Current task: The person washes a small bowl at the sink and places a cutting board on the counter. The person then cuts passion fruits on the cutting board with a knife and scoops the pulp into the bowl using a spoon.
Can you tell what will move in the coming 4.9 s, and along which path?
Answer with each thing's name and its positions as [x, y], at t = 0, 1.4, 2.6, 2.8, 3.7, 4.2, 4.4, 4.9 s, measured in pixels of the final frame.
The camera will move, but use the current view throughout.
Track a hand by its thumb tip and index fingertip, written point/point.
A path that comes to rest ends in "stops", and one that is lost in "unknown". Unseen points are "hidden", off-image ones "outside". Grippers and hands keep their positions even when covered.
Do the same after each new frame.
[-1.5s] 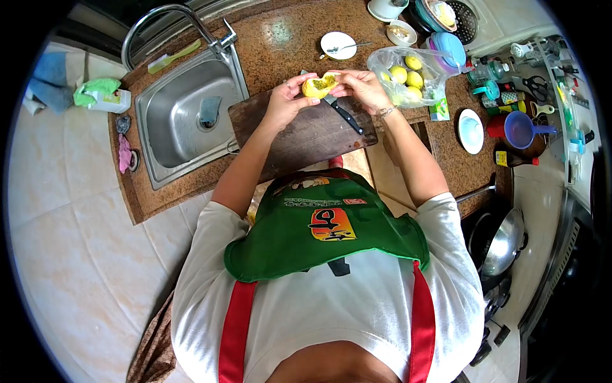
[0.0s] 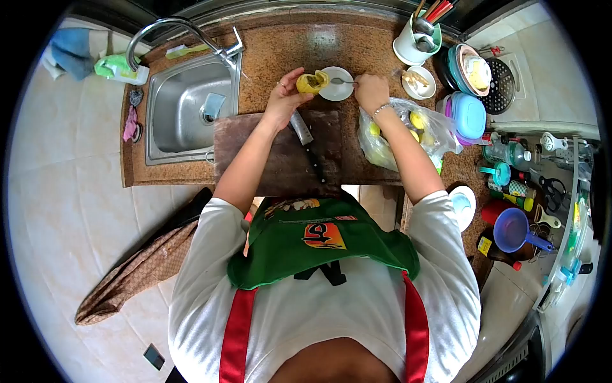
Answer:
cut yellow passion fruit: [311, 83] [315, 80] [341, 68] [338, 70] [343, 70] [341, 68] [338, 69] [350, 70]
left hand: [310, 94]/[304, 72] [314, 65]/[321, 68] [343, 58]/[336, 62] [345, 63]/[334, 65] [348, 63]/[342, 67] [346, 59]/[339, 63] [345, 59]/[334, 65] [354, 65]/[345, 68]
right hand: [357, 87]/[360, 89] [355, 93]/[352, 85] [352, 78]/[347, 76] [347, 79]/[343, 77] [354, 88]/[349, 83] [346, 82]/[343, 83] [345, 89]/[345, 88] [356, 93]/[354, 83]

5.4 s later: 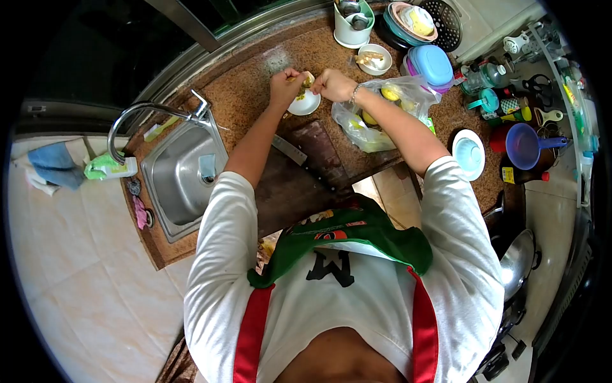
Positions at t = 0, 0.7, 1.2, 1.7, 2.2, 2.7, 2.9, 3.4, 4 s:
cut yellow passion fruit: [305, 81] [306, 81] [304, 80] [303, 83] [305, 83] [295, 84] [287, 88] stops
small metal spoon: [311, 87] [315, 90] [312, 86] [313, 94] [313, 93] [307, 97] [304, 101] [297, 106] [294, 103]
left hand: [305, 73]/[299, 80] [305, 73]/[300, 78] [304, 72]/[300, 78] [304, 74]/[299, 80] [305, 75]/[300, 82] [300, 78]/[294, 82] [291, 81]/[285, 86] [283, 83]/[279, 88] [281, 79]/[279, 86]
right hand: [313, 89]/[312, 92] [329, 96]/[329, 97] [325, 94]/[326, 94] [327, 106]/[327, 105] [324, 102]/[326, 103] [319, 110]/[319, 108] [315, 113]/[316, 112] [307, 116]/[309, 117] [303, 114]/[305, 117]

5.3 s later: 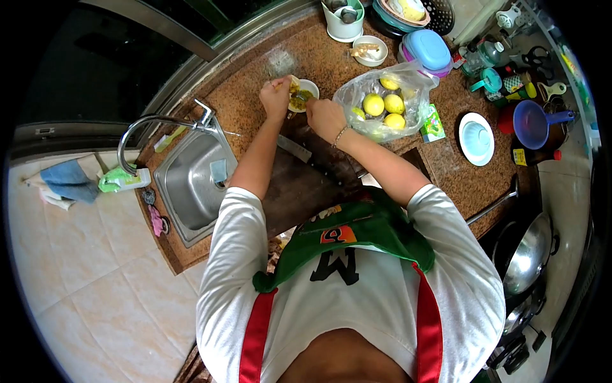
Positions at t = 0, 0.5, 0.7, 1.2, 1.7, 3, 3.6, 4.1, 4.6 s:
left hand: [288, 77]/[283, 79] [291, 79]/[286, 79] [290, 79]/[286, 80] [279, 83]/[277, 84] [279, 80]/[279, 81] [273, 79]/[270, 89] [274, 74]/[276, 75] [291, 76]/[293, 77] [297, 75]/[299, 77]

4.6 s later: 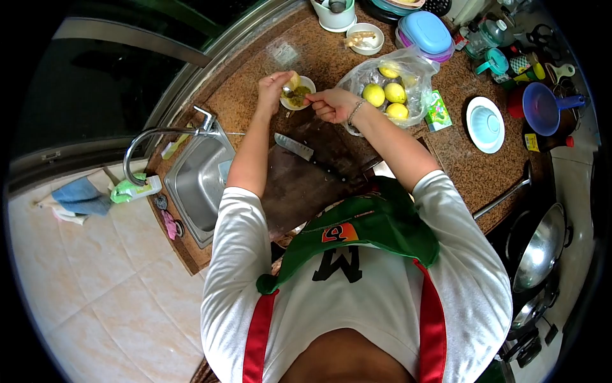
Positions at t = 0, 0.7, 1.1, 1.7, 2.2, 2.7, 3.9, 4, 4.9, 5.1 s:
cut yellow passion fruit: [290, 82] [288, 79] [287, 78] [280, 88] [277, 89] [277, 89] [272, 92] [268, 90] [254, 101] [249, 113]
small metal spoon: [297, 95] [298, 86] [305, 90] [295, 100] [293, 101] [293, 102] [298, 106] [299, 103] [283, 107] [274, 109]
left hand: [290, 73]/[292, 74] [283, 70]/[286, 71] [285, 70]/[286, 70] [274, 81]/[274, 82] [272, 81]/[272, 84] [271, 82]/[272, 84] [266, 84]/[268, 87] [258, 83]/[261, 83] [240, 95]/[245, 92] [236, 106]/[240, 103]
right hand: [307, 96]/[306, 103] [308, 92]/[311, 94] [319, 97]/[318, 97] [305, 108]/[308, 110] [304, 110]/[304, 110] [304, 110]/[305, 109] [306, 114]/[307, 114] [309, 112]/[309, 113] [296, 107]/[299, 116] [291, 107]/[292, 118]

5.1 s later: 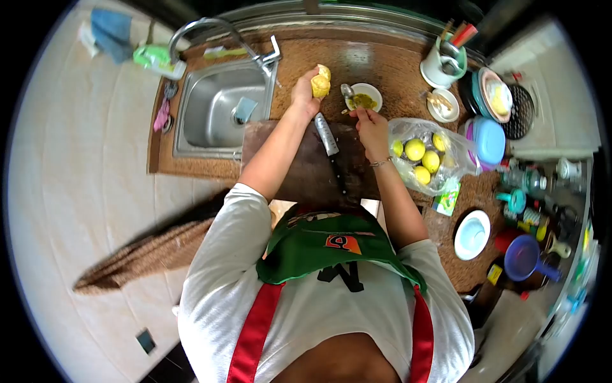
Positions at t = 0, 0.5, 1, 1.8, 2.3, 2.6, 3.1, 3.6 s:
cut yellow passion fruit: [320, 82] [256, 141] [239, 253] hidden hidden hidden hidden hidden
small metal spoon: [352, 100] [264, 142] [217, 253] [217, 247] [291, 165] [362, 118] [377, 111] [380, 112]
left hand: [316, 68]/[320, 68] [243, 131]/[251, 128] [230, 252]/[234, 249] [222, 249]/[225, 246] [255, 164]/[260, 165] [323, 124]/[328, 126] [362, 89]/[369, 93] [424, 128]/[424, 129]
right hand: [360, 108]/[352, 116] [284, 141]/[278, 146] [229, 243]/[231, 246] [231, 240]/[231, 244] [306, 168]/[299, 171] [364, 122]/[359, 123] [366, 109]/[362, 110] [393, 165]/[386, 164]

